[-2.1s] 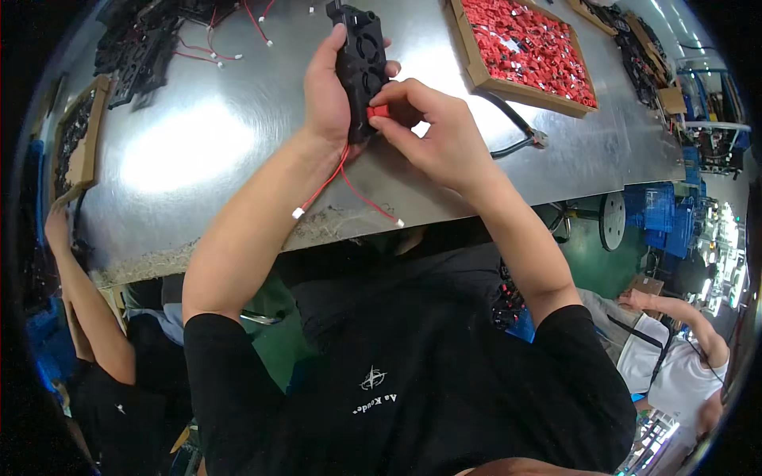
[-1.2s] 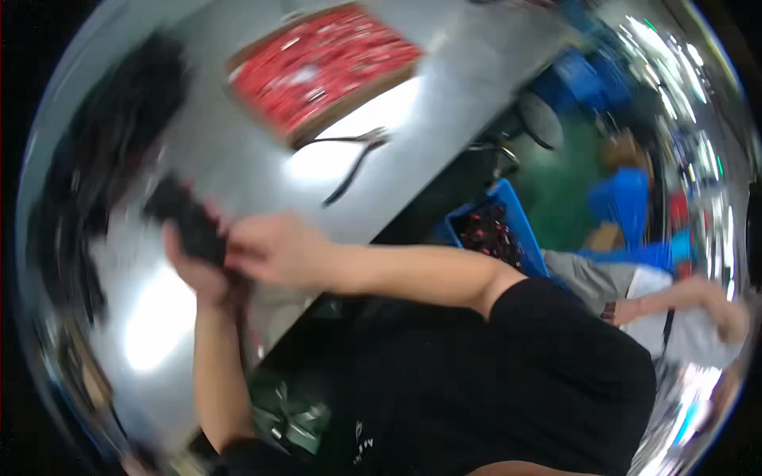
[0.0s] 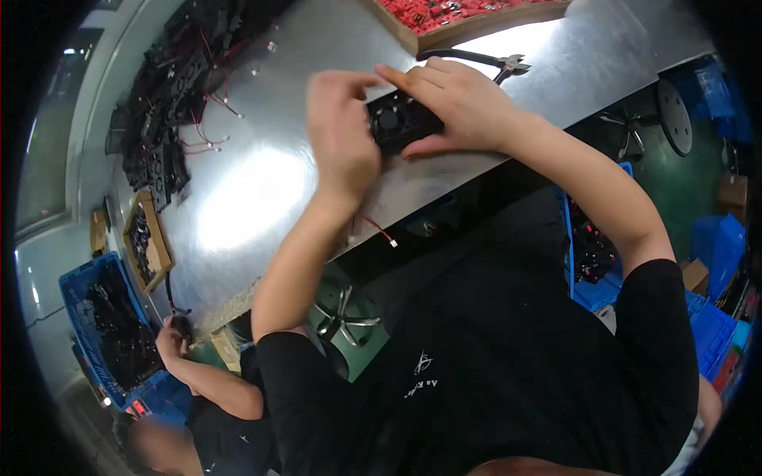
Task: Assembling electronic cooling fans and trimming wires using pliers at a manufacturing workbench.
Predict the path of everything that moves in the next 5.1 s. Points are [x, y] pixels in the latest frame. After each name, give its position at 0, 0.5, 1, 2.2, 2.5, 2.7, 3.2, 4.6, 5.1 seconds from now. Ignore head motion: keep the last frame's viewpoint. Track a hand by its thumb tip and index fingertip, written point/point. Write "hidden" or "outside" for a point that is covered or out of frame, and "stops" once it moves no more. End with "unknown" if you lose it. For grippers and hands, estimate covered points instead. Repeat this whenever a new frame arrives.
black dual-fan assembly with red wires: [402, 120] [400, 125] [409, 125] [414, 111] [413, 113] [413, 113] [413, 111] [417, 118] [416, 155]
small red plastic connector: hidden [374, 145] [379, 150] [387, 135] [388, 136] [388, 137] [388, 134] [389, 138] [390, 118]
left hand: [362, 103]/[370, 86] [354, 117]/[374, 100] [404, 139]/[371, 98] [409, 146]/[376, 100] [412, 148]/[376, 101] [412, 148]/[375, 100] [411, 146]/[375, 100] [407, 147]/[377, 99] [414, 178]/[372, 84]
right hand: [414, 144]/[380, 70] [418, 152]/[386, 90] [423, 150]/[393, 93] [350, 58]/[339, 50] [352, 51]/[335, 39] [352, 65]/[348, 55] [361, 66]/[356, 56] [396, 85]/[378, 67] [412, 126]/[444, 140]

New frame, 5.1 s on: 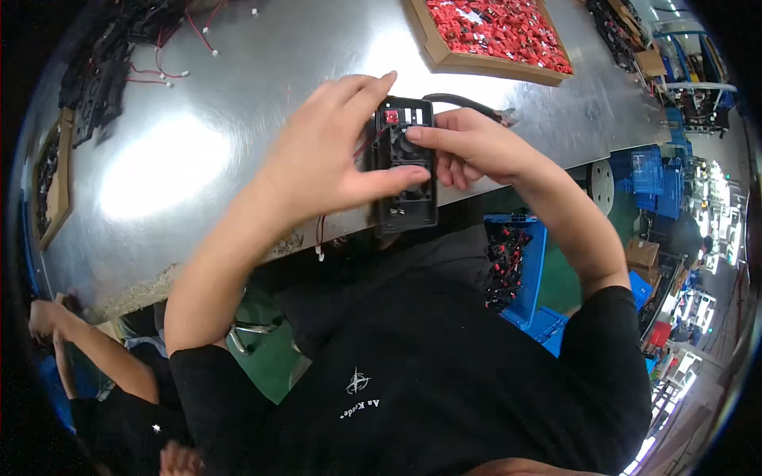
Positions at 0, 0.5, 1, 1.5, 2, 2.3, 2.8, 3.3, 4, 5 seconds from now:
black dual-fan assembly with red wires: [405, 163] [351, 116] [346, 106] [356, 110] stops
small red plastic connector: [392, 117] [370, 89] [370, 87] [385, 94] [388, 97] hidden hidden hidden hidden hidden
black-handled cutting pliers: [474, 107] [459, 118] [486, 121] [438, 42] [430, 53] [392, 56] [412, 49] [381, 55] [396, 53] [395, 45]
left hand: [403, 185]/[395, 77] [335, 152]/[362, 76] [351, 137]/[352, 71] [380, 132]/[359, 78] [379, 138]/[359, 80] [378, 138]/[363, 84] [384, 134]/[361, 86] [380, 133]/[358, 85] [381, 137]/[364, 80] [371, 139]/[348, 77]
right hand: [410, 133]/[427, 156] [459, 158]/[453, 79] [459, 181]/[468, 99] [566, 8]/outside [564, 42]/outside [528, 47]/[394, 12] [539, 44]/outside outside [527, 36]/outside outside/[373, 42]

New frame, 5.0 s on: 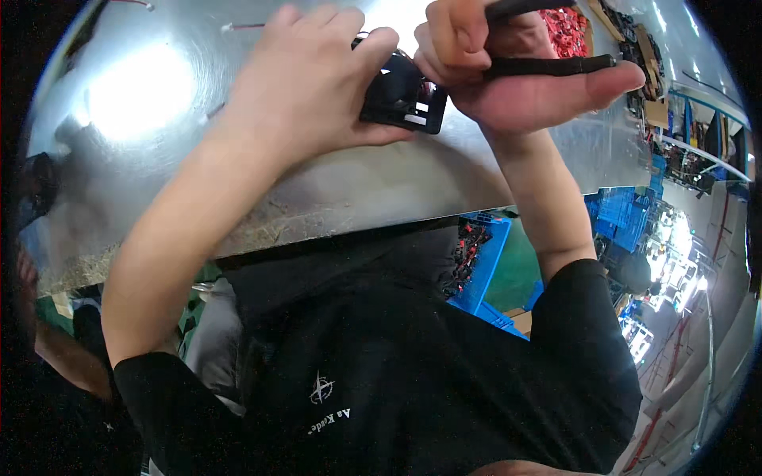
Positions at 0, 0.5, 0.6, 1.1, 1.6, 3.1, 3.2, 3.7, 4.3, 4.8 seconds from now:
black dual-fan assembly with red wires: [383, 86] [375, 100] [393, 100] [389, 94] [407, 102] [409, 99] [409, 101] [403, 103] [410, 96] [417, 92]
small red plastic connector: hidden [419, 110] [436, 111] [433, 95] [452, 98] [447, 106] [446, 106] [440, 109] [443, 96] [452, 94]
black-handled cutting pliers: [524, 50] [518, 35] [543, 38] [546, 73] [538, 74] [555, 76] [553, 77] [541, 64] [544, 66] [539, 71]
left hand: [382, 121]/[380, 41] [379, 135]/[366, 65] [394, 145]/[382, 71] [375, 134]/[402, 54] [397, 146]/[408, 55] [409, 139]/[388, 70] [404, 139]/[385, 70] [407, 141]/[385, 70] [422, 138]/[388, 64] [423, 132]/[395, 56]
right hand: [655, 71]/[462, 20] [613, 23]/[483, 62] [621, 44]/[522, 66] [673, 169]/[569, 40] [568, 29]/[530, 27] [646, 91]/[507, 85] [641, 84]/[512, 86] [625, 43]/[503, 102] [660, 66]/[552, 23] [644, 73]/[519, 40]

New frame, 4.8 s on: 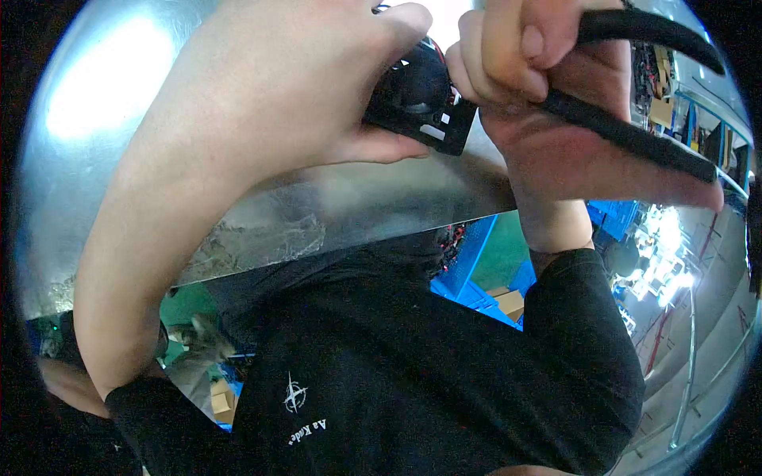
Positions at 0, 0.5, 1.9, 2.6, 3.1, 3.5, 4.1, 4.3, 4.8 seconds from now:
black dual-fan assembly with red wires: [405, 89] [399, 79] [378, 86] [382, 103] outside [413, 78] [434, 73] [413, 83] [410, 88]
small red plastic connector: [454, 95] [449, 95] hidden [423, 123] [412, 50] [335, 75] [399, 81] [396, 88] [403, 94]
black-handled cutting pliers: [583, 86] [626, 83] [605, 66] [493, 25] [490, 154] [621, 150] [556, 90] [543, 96] [528, 79]
left hand: [410, 145]/[376, 39] [395, 127]/[361, 37] [381, 149]/[347, 51] [369, 134]/[435, 38] [428, 60]/outside [329, 86]/outside [401, 104]/[410, 46] [421, 140]/[421, 66] [434, 124]/[402, 58]

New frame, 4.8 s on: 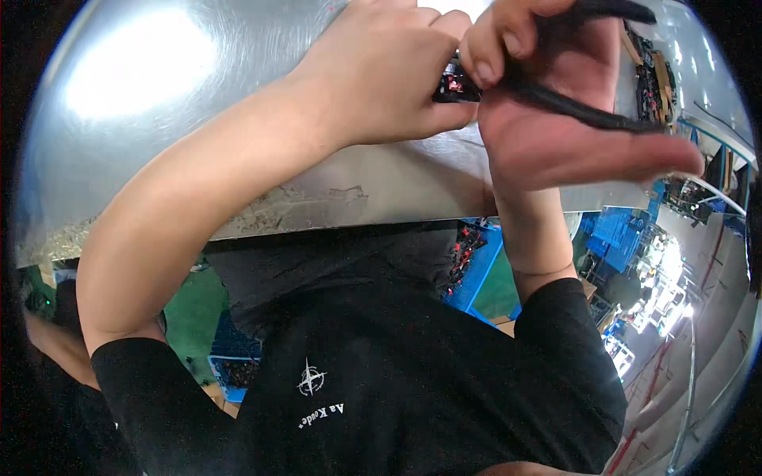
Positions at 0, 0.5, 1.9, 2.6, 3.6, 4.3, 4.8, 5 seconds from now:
black dual-fan assembly with red wires: [462, 81] [487, 104] [470, 87] [453, 89] [455, 86] [470, 82] [484, 70] [470, 86]
small red plastic connector: [456, 86] [457, 95] [446, 86] [440, 89] [447, 83] [449, 87] [437, 65] [420, 64]
black-handled cutting pliers: [554, 71] [578, 56] [563, 91] [557, 96] [549, 99] [573, 101] [587, 69] [615, 87]
left hand: [479, 111]/[457, 58] [463, 113]/[452, 52] [442, 110]/[440, 47] [441, 105]/[435, 45] [461, 100]/[427, 58] [448, 113]/[441, 47] [442, 87]/[445, 18] [425, 98]/[452, 30]
right hand: [688, 182]/[562, 25] [695, 50]/[532, 51] [666, 137]/[609, 57] [693, 203]/[522, 13] [660, 195]/[561, 50] [676, 219]/[576, 31] [653, 186]/[681, 63] [695, 126]/[657, 34]

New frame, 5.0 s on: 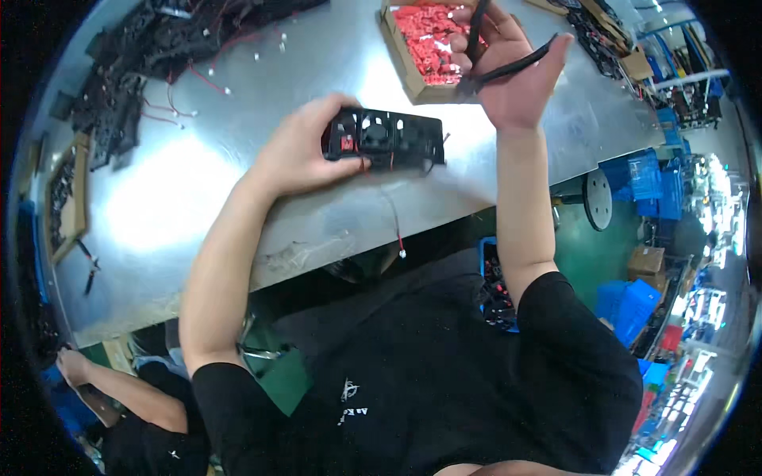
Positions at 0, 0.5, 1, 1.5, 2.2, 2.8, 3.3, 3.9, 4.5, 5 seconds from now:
black dual-fan assembly with red wires: [385, 138] [408, 219] [431, 239] [495, 306] hidden hidden hidden hidden hidden hidden
small red plastic connector: [346, 143] [361, 203] [397, 226] hidden hidden hidden hidden hidden hidden hidden
black-handled cutting pliers: [491, 62] [406, 124] [419, 129] [419, 129] [419, 129] [419, 129] [419, 129] [419, 129] [419, 129] hidden
black dual-fan assembly with red wires: hidden hidden hidden hidden [181, 54] [283, 93] [282, 85] [335, 125] [355, 132] [372, 130]
small red plastic connector: hidden hidden hidden hidden hidden [417, 57] [343, 87] [348, 84] [352, 80] hidden
left hand: [359, 162]/[355, 110] [365, 250]/[394, 175] [388, 229]/[404, 144] [368, 176]/[377, 160] [173, 56]/[169, 35] [258, 69]/[284, 65] [243, 75]/[275, 49] [322, 117]/[306, 63] [331, 105]/[314, 69] [343, 100]/[329, 77]
right hand: [557, 30]/outside [425, 114]/[413, 89] [467, 249]/[441, 228] [510, 295]/[501, 293] [460, 252]/[463, 247] [429, 65]/[417, 55] [347, 99]/[343, 82] [357, 74]/[337, 77] [382, 68]/[346, 83] [362, 77]/[337, 96]

